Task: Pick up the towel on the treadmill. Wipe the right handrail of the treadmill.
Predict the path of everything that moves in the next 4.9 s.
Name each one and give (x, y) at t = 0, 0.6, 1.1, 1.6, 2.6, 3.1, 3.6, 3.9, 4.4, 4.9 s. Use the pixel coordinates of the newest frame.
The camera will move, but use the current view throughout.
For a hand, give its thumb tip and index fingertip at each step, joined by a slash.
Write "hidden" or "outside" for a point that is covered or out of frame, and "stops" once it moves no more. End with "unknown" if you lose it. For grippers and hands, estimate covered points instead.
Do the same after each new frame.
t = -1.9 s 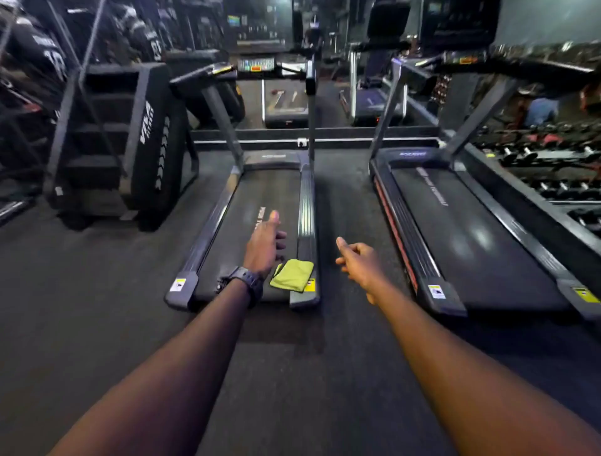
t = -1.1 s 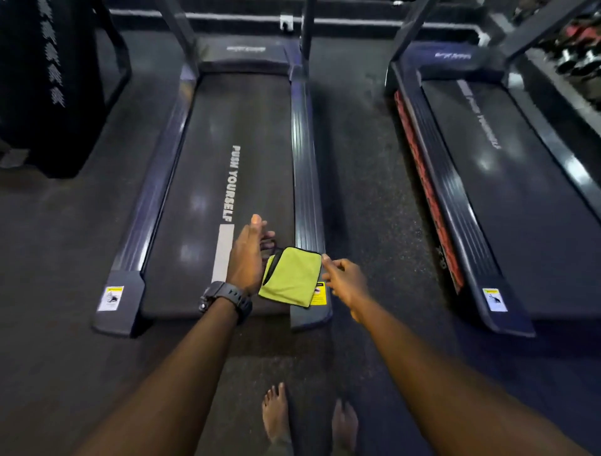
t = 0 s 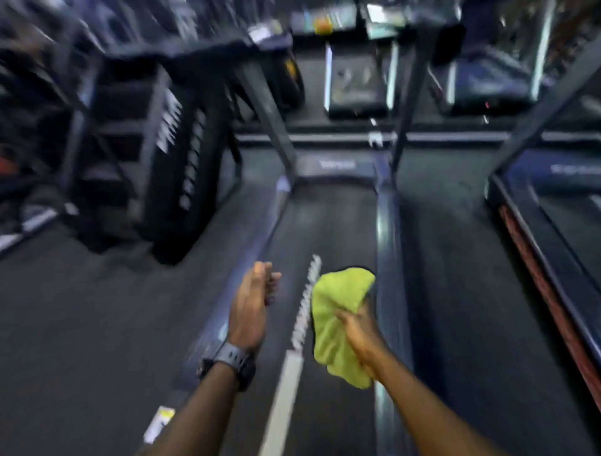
yellow-green towel: (342, 322) (15, 35) (85, 72) (125, 69) (178, 58) (167, 52) (154, 52) (165, 52) (164, 42) (162, 48)
left hand: (250, 254)/(264, 260) outside outside (23, 2)/(59, 26) (171, 48)/(180, 51) (176, 44)/(191, 46) (176, 45)/(191, 51) (181, 42)/(195, 48) (193, 49)/(199, 49) (197, 51)/(202, 49)
right hand: (331, 304)/(332, 284) outside/(41, 11) (75, 36)/(105, 50) (113, 43)/(145, 49) (177, 62)/(184, 49) (177, 65)/(183, 47) (170, 73)/(175, 51) (179, 67)/(189, 49) (179, 58)/(188, 50) (180, 40)/(181, 35)

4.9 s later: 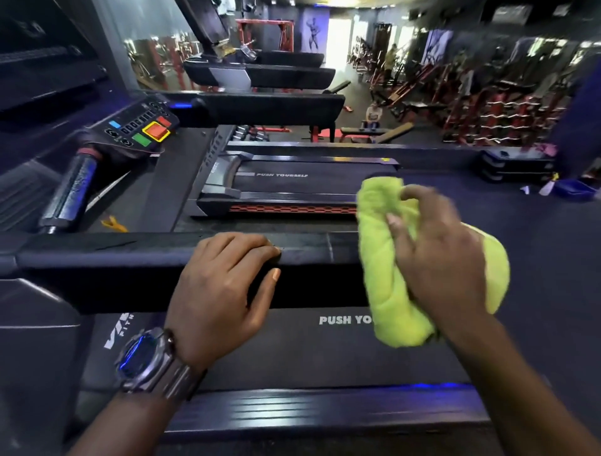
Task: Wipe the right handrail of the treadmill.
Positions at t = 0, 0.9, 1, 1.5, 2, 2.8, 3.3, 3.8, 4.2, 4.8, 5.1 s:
yellow-green towel: (423, 263) (322, 274) (325, 280) (398, 273) (343, 280) (358, 281) (382, 280) (358, 284) (326, 285) (321, 270) (351, 278)
left hand: (272, 266)/(272, 249) (226, 276)/(234, 254) (228, 277)/(234, 252) (266, 281)/(270, 248) (265, 277)/(269, 260) (278, 287)/(279, 254) (285, 288)/(291, 234) (279, 285)/(282, 231) (233, 286)/(235, 246) (213, 296)/(222, 250) (206, 302)/(221, 251)
right hand: (392, 213)/(400, 196) (261, 254)/(297, 227) (285, 268)/(313, 233) (347, 241)/(374, 223) (279, 280)/(299, 234) (309, 299)/(331, 251) (336, 273)/(356, 238) (298, 292)/(313, 258) (270, 294)/(288, 249) (273, 243)/(325, 213) (301, 274)/(354, 249)

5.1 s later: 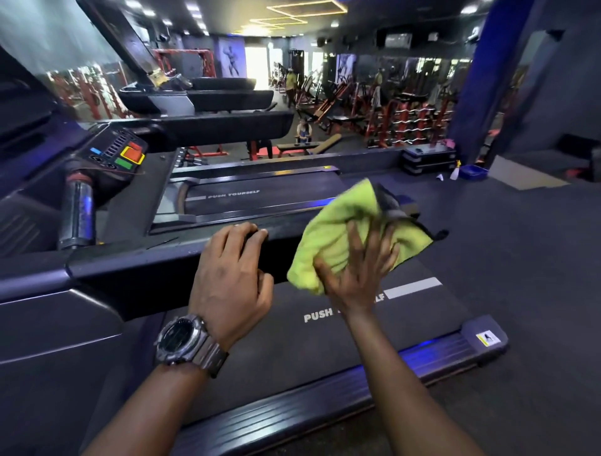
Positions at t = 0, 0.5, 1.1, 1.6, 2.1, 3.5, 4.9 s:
yellow-green towel: (357, 237) (350, 231) (355, 239) (333, 229) (291, 244) (271, 257) (203, 252)
left hand: (258, 270)/(257, 232) (255, 272)/(257, 230) (226, 274)/(218, 232) (216, 278)/(210, 234) (210, 280)/(212, 235) (158, 287)/(169, 244) (138, 285)/(114, 254)
right hand: (319, 242)/(353, 216) (293, 230)/(345, 200) (302, 263)/(346, 222) (281, 242)/(307, 209) (249, 283)/(255, 247) (234, 281)/(244, 249) (146, 277)/(173, 230)

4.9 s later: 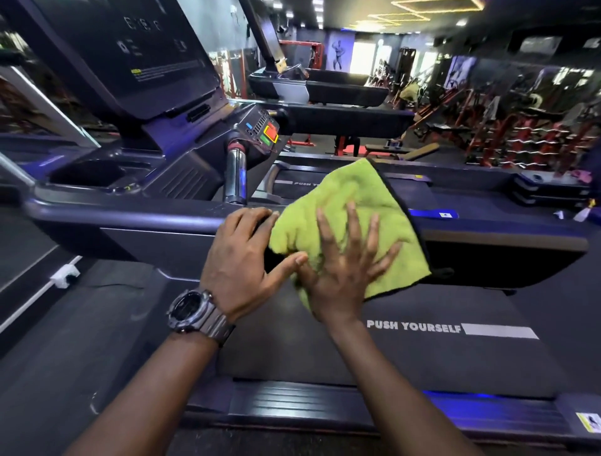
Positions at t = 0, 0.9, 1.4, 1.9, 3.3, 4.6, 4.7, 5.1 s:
yellow-green towel: (349, 233) (309, 233) (302, 229) (233, 218) (352, 237) (546, 249) (535, 253) (540, 253)
left hand: (300, 247)/(275, 216) (273, 237)/(252, 213) (253, 236)/(234, 218) (178, 215)/(164, 204) (287, 234)/(270, 220) (435, 264)/(400, 230) (434, 266)/(399, 232) (430, 266)/(399, 231)
right hand: (299, 243)/(326, 207) (262, 262)/(267, 228) (264, 264)/(263, 225) (184, 210)/(197, 179) (321, 212)/(324, 193) (524, 219)/(534, 205) (477, 217)/(484, 203) (481, 217)/(486, 204)

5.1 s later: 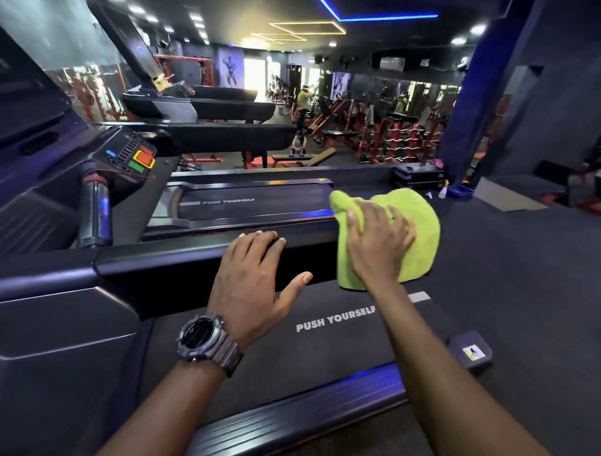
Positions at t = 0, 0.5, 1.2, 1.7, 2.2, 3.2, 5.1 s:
yellow-green towel: (387, 238) (355, 241) (181, 270) (93, 279) (314, 247) (354, 240) hidden
left hand: (302, 271)/(276, 243) (246, 272)/(218, 247) (82, 292)/(49, 266) (11, 309)/outside (146, 293)/(94, 268) (268, 272)/(254, 236) (299, 252)/(324, 232)
right hand: (341, 216)/(345, 204) (312, 221)/(329, 216) (100, 283)/(126, 236) (19, 301)/(6, 255) (277, 247)/(294, 219) (309, 228)/(322, 215) unknown

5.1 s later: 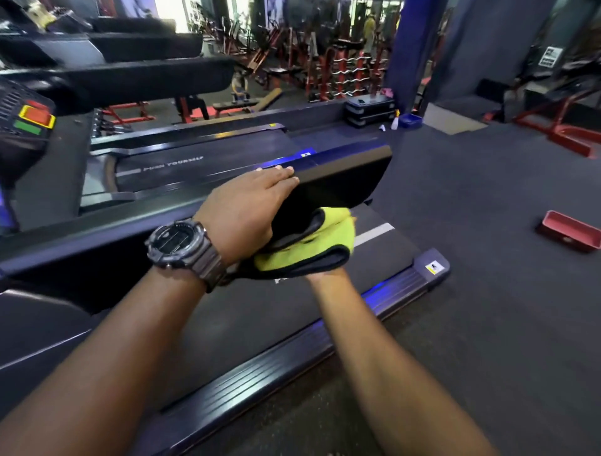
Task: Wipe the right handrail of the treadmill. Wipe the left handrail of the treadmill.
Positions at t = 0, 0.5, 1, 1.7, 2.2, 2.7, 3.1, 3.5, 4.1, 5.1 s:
yellow-green towel: hidden hidden hidden (350, 237) (377, 191) (398, 155) (392, 138) (367, 141) (365, 168) (291, 197)
left hand: (267, 202)/(292, 174) (171, 215)/(205, 192) (166, 216)/(195, 201) (325, 210)/(303, 180) (372, 179)/(345, 157) (385, 155)/(358, 148) (388, 144)/(360, 145) (371, 141)/(355, 148) (334, 145)/(316, 166) (291, 162)/(289, 189)

